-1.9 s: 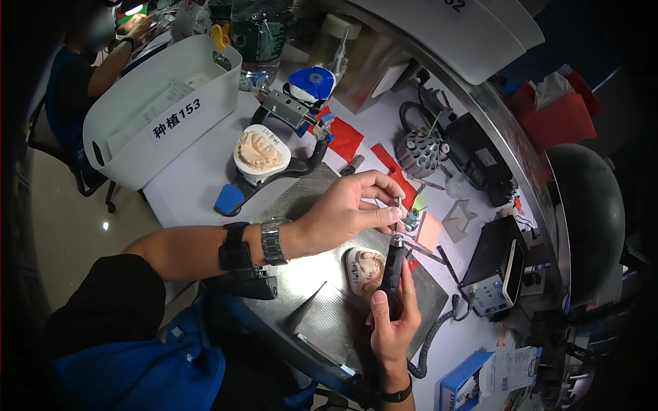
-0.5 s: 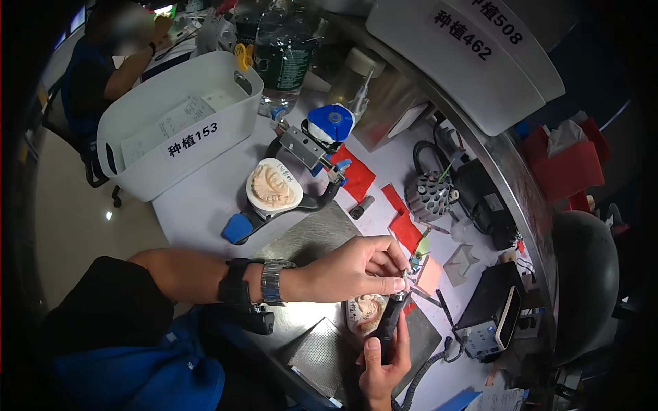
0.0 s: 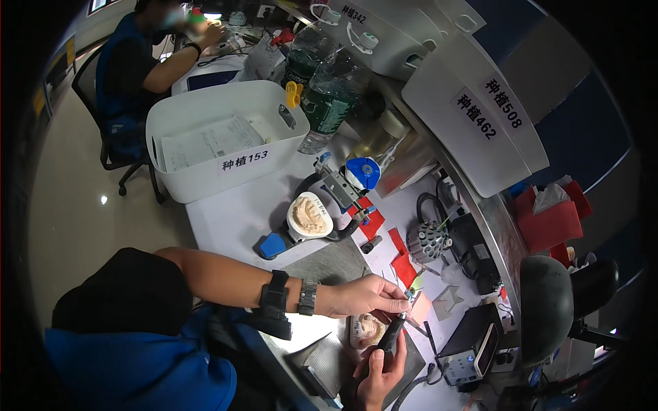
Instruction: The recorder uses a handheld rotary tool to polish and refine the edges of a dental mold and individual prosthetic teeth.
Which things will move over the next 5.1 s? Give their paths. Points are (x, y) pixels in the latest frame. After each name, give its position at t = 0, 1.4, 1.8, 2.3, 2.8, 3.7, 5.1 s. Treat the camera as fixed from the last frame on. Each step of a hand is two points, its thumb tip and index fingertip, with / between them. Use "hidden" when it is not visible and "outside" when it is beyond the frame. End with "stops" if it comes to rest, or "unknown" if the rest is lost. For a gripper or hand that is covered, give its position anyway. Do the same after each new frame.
black rotary handpiece: (388, 342) (386, 337) (395, 304) (408, 371) (423, 381) (398, 387) (403, 395)
green-tipped polishing bur: (409, 299) (395, 296) (385, 255) (423, 323) (430, 332) (413, 335) (406, 353)
left hand: (408, 305)/(411, 310) (395, 323)/(402, 304) (394, 276)/(396, 268) (387, 317)/(390, 315) (375, 326)/(380, 314) (391, 348)/(392, 339) (389, 352)/(390, 346)
right hand: (378, 350)/(399, 329) (374, 348)/(409, 324) (371, 352)/(391, 337) (404, 359)/(413, 335) (429, 355)/(432, 345) (398, 353)/(407, 348) (406, 375)/(417, 371)

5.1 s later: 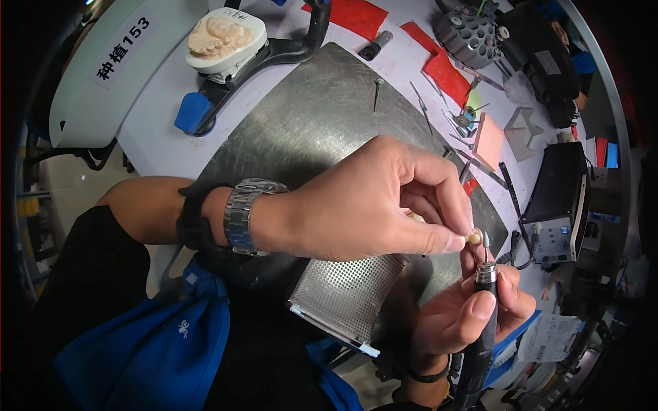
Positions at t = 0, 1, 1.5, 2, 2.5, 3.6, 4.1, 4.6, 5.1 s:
black rotary handpiece: (478, 341) (475, 342) (472, 341) (469, 338) (469, 338) (464, 344) (465, 344) stops
green-tipped polishing bur: (485, 244) (478, 250) (476, 246) (472, 245) (472, 244) (471, 252) (473, 253) (475, 253) (484, 259)
right hand: (486, 302)/(505, 279) (476, 312)/(495, 289) (468, 303)/(497, 287) (459, 300)/(492, 285) (460, 298)/(491, 284) (465, 303)/(493, 293) (465, 309)/(490, 291) (463, 306)/(495, 293) (475, 316)/(495, 293)

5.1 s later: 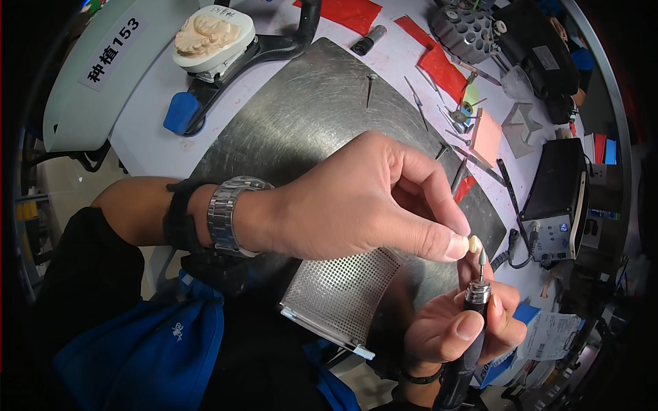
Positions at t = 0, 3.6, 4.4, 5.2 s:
black rotary handpiece: (466, 351) (468, 344) (475, 340) (474, 337)
green-tipped polishing bur: (482, 260) hidden (469, 245) (470, 241)
small ivory prosthetic teeth: (474, 245) (455, 222) (459, 235) (460, 233)
left hand: (447, 254)/(452, 236) (446, 231)/(455, 209) (448, 248)/(467, 201) (454, 240)/(460, 205)
right hand: (473, 320)/(494, 295) (469, 280)/(487, 256) (461, 302)/(492, 283) (465, 300)/(492, 280)

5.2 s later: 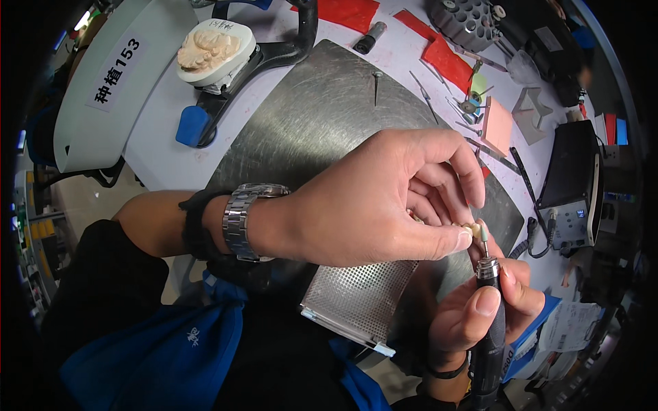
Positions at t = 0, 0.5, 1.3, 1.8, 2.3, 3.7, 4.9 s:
green-tipped polishing bur: (484, 236) (480, 243) (486, 248) (484, 247) (487, 246) (464, 251) (491, 230)
small ivory prosthetic teeth: (472, 229) (475, 231) (479, 230) (478, 233) (475, 234) (459, 236) (456, 210)
left hand: (466, 237)/(471, 200) (462, 249)/(470, 204) (461, 244)/(464, 207) (465, 247)/(468, 210) (467, 252)/(475, 216) (443, 249)/(450, 210) (430, 219)/(444, 195)
right hand: (480, 299)/(508, 276) (486, 301)/(508, 277) (491, 306)/(512, 285) (474, 306)/(506, 286) (492, 307)/(510, 284) (462, 294)/(492, 281) (463, 270)/(487, 267)

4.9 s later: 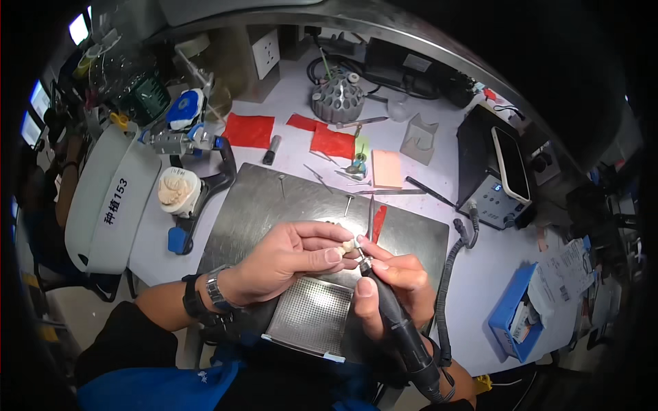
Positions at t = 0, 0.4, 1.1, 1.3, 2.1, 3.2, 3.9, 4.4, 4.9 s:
black rotary handpiece: (401, 329) (394, 325) (387, 328) (384, 330) (382, 323) (379, 325) (383, 323) (380, 328) (376, 325)
green-tipped polishing bur: (359, 248) (362, 251) (366, 254) (366, 258) (364, 255) (357, 258) (362, 256) stops
small ivory prosthetic teeth: (347, 247) (354, 250) (357, 254) (356, 254) (353, 254) (356, 254) (352, 254) (359, 256) (359, 255)
left hand: (325, 258)/(339, 241) (340, 255)/(357, 237) (342, 259)/(362, 243) (341, 258)/(362, 243) (343, 262)/(360, 244) (342, 265)/(358, 235) (340, 265)/(356, 228) (343, 265)/(359, 230) (342, 264)/(362, 237)
right hand: (350, 280)/(369, 272) (368, 290)/(389, 274) (370, 301)/(389, 278) (367, 302)/(385, 281) (366, 301)/(384, 278) (363, 297)/(382, 273) (361, 303)/(383, 280) stops

